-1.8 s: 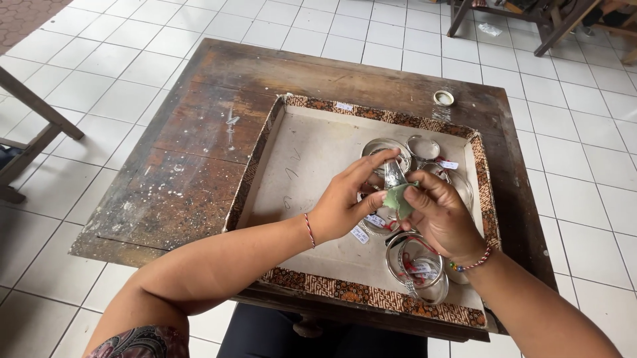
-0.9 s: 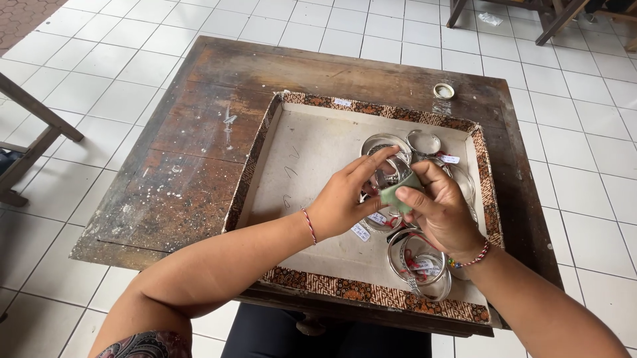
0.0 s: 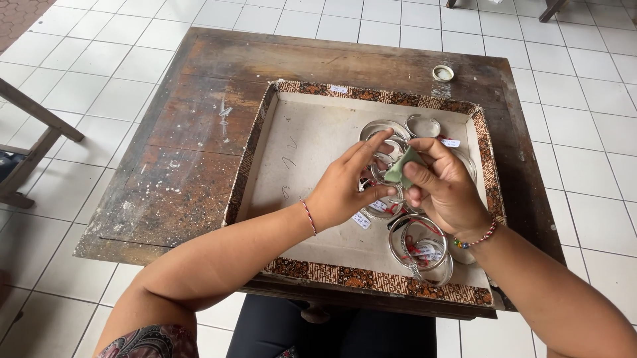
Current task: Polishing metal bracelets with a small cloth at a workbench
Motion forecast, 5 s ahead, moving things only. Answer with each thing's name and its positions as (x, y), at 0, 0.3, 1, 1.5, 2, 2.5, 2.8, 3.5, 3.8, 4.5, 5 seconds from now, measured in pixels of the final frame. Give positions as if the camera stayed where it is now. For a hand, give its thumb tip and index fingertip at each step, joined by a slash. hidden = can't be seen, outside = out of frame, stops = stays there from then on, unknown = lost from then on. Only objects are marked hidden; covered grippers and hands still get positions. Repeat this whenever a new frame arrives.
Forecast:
small green polishing cloth: (403, 167) (404, 162) (408, 160) (417, 156) (424, 160) (403, 161) (397, 172) stops
left hand: (394, 190)/(387, 130) (396, 199)/(396, 137) (399, 205)/(395, 145) (401, 202)/(400, 145) (394, 193)/(388, 137) (389, 189)/(383, 132) (391, 200)/(396, 147) (392, 200)/(393, 146) (388, 195)/(392, 139) (394, 191)/(389, 135) (399, 204)/(396, 143)
right hand: (409, 165)/(407, 150) (414, 159)/(412, 148) (404, 168)/(406, 148) (413, 156)/(415, 144) (426, 170)/(407, 131) (423, 154)/(408, 144) (405, 166)/(411, 159) (402, 171)/(406, 152) (400, 166)/(399, 159) (394, 175)/(394, 169) (394, 175)/(399, 176)

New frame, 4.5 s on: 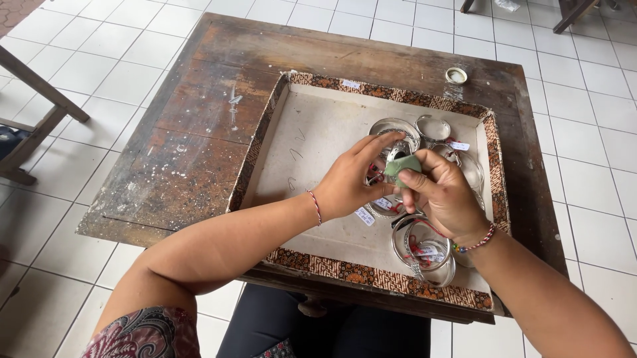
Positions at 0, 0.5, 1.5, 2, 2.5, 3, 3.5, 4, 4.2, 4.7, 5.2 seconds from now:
silver cuff bracelet with black stone: (394, 159) (393, 171) (398, 173) (400, 173) (397, 169) (398, 161) (397, 163) (396, 155) (399, 158) stops
small green polishing cloth: (402, 169) (404, 168) (413, 168) (418, 164) (415, 170) (424, 159) (422, 159) (396, 170) (391, 171) (393, 183) (400, 180)
left hand: (400, 188)/(399, 132) (405, 201)/(405, 140) (402, 200)/(410, 142) (399, 200)/(405, 146) (409, 192)/(414, 136) (404, 185)/(403, 131) (404, 188)/(404, 137) (402, 183)/(402, 133) (403, 185)/(405, 136) (408, 191)/(407, 140) (403, 191)/(402, 140)
right hand: (401, 172)/(401, 167) (401, 172)/(406, 174) (404, 172)/(408, 171) (408, 166)/(409, 173) (406, 170)/(408, 170) (420, 163)/(417, 156) (423, 160)/(423, 151) (413, 161)/(413, 153) (408, 168)/(403, 172) (403, 174)/(405, 176) (407, 170)/(408, 175)

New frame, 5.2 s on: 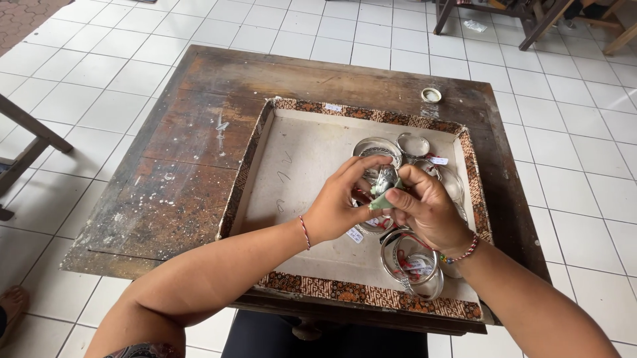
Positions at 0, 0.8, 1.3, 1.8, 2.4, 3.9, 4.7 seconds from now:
silver cuff bracelet with black stone: (383, 181) (383, 198) (380, 199) (380, 198) (378, 197) (383, 190) (385, 185)
small green polishing cloth: (385, 198) (388, 192) (387, 188) (387, 188) (386, 185) (387, 187) (395, 183)
left hand: (389, 209)/(384, 161) (394, 219)/(394, 171) (393, 219)/(390, 170) (392, 218)/(390, 169) (390, 214)/(390, 164) (391, 208)/(390, 157) (389, 210)/(384, 161)
right hand: (392, 189)/(393, 193) (396, 177)/(393, 195) (395, 175)/(396, 194) (397, 176)/(396, 189) (393, 178)/(399, 190) (395, 184)/(392, 185) (396, 191)/(393, 190)

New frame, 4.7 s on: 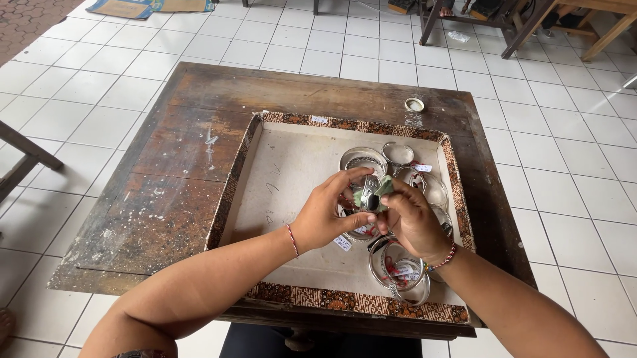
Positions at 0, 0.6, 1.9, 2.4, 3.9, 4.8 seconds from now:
small green polishing cloth: (379, 192) (370, 191) (367, 196) (373, 199) (371, 198) (369, 193)

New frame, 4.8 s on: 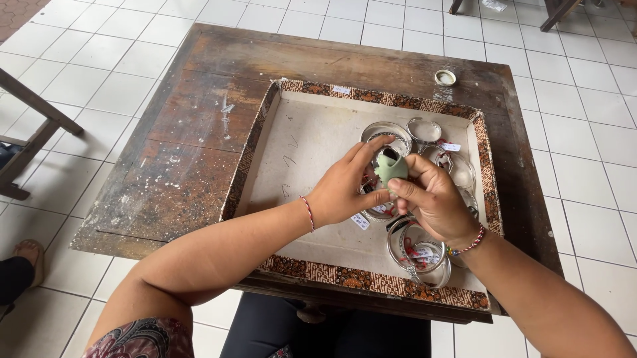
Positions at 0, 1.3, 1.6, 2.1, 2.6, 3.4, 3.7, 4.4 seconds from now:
silver cuff bracelet with black stone: (387, 159) (383, 163) (387, 166) (381, 170) (380, 165) (385, 170) stops
small green polishing cloth: (392, 170) (402, 166) (405, 163) (398, 174) (397, 177) (399, 196) (396, 195) (392, 189)
left hand: (391, 195)/(388, 137) (379, 160)/(383, 142) (385, 164)/(390, 143) (387, 169)/(393, 152) (378, 160)/(384, 146) (379, 167)/(380, 161) stops
right hand: (392, 180)/(392, 176) (398, 174)/(400, 172) (402, 168)/(404, 177) (391, 183)/(397, 184) (410, 185)/(398, 180) (403, 176)/(406, 185) stops

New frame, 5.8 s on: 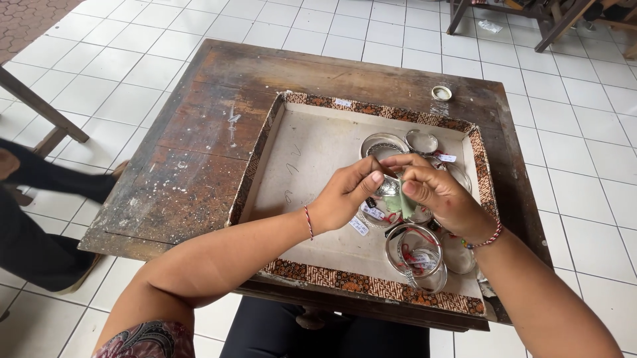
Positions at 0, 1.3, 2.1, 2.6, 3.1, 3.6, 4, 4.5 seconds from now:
left hand: (379, 174)/(380, 186) (372, 179)/(376, 193) (371, 178)/(376, 194) (377, 178)/(380, 192) (384, 188)/(383, 198) (383, 185)/(381, 194) stops
right hand: (404, 184)/(408, 206) (401, 189)/(407, 206) (403, 187)/(407, 210) (401, 185)/(406, 209) (394, 192)/(398, 214) stops

